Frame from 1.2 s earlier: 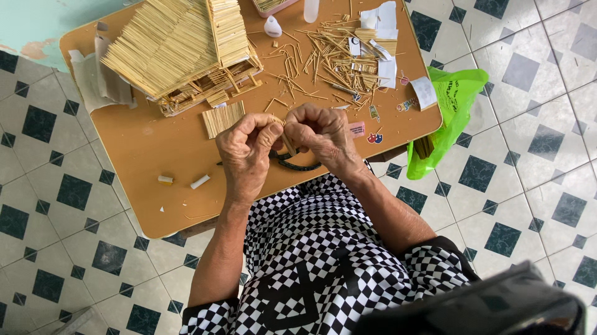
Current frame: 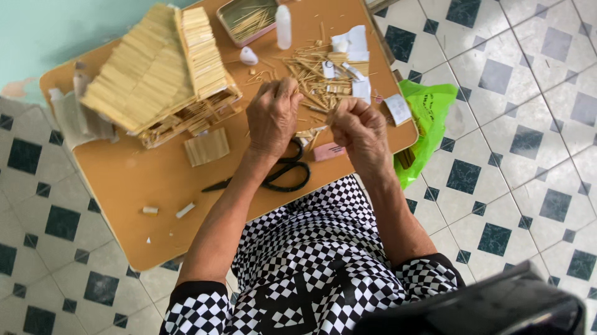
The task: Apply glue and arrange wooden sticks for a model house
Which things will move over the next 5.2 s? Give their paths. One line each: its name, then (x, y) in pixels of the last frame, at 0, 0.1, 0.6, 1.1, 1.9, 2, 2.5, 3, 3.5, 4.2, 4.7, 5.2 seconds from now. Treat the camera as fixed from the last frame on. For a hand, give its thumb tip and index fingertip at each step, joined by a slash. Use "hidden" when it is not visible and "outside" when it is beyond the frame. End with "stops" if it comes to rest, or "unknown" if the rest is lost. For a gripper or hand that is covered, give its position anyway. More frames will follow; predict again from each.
thin wooden stick: (316, 128) (316, 129) (323, 126) (296, 144) (282, 156) (282, 158) (279, 167) (264, 184) (239, 190) (241, 175) (256, 158) (265, 165)
left hand: (304, 95)/(293, 94) (307, 92)/(297, 90) (309, 120)/(305, 127) (293, 151)/(291, 157) (280, 170)/(281, 175) (283, 174)/(285, 179) (286, 184)/(284, 185) (276, 199)/(274, 198) (251, 196)/(253, 195) (244, 182)/(240, 189) (261, 173)/(255, 168) (273, 176)/(273, 176)
right hand: (336, 111)/(338, 113) (335, 112)/(338, 112) (328, 116)/(330, 119) (294, 138)/(299, 138) (277, 159)/(285, 165) (279, 163)/(285, 170) (268, 175)/(276, 181) (257, 193)/(269, 197) (230, 195)/(242, 197) (236, 175)/(247, 180) (242, 162)/(255, 168) (262, 160)/(270, 166)

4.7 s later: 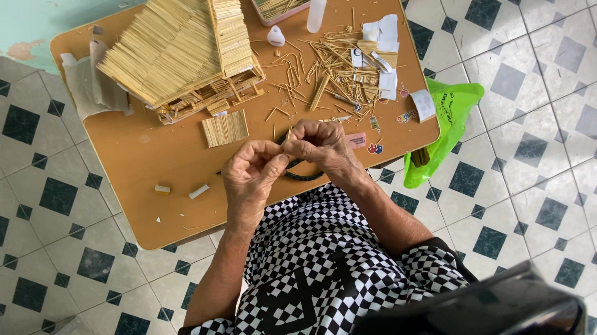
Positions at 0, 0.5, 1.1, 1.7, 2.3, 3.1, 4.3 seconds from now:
black scissors: (277, 161) (277, 161) (277, 161) (277, 161) (272, 161) (277, 162) (349, 155)
thin wooden stick: (287, 140) (295, 147) (294, 150) (273, 168) (237, 170) (208, 188) (312, 158)
left hand: (290, 155)/(283, 150) (301, 159)/(300, 160) (292, 155)/(296, 152) (276, 159)/(274, 153) (235, 167)/(235, 160) (206, 187)/(203, 180) (320, 151)/(318, 139)
right hand: (274, 143)/(286, 150) (294, 142)/(301, 149) (299, 143)/(305, 145) (298, 151)/(298, 144) (303, 151)/(301, 150) (318, 167)/(316, 149) (363, 198)/(367, 161)

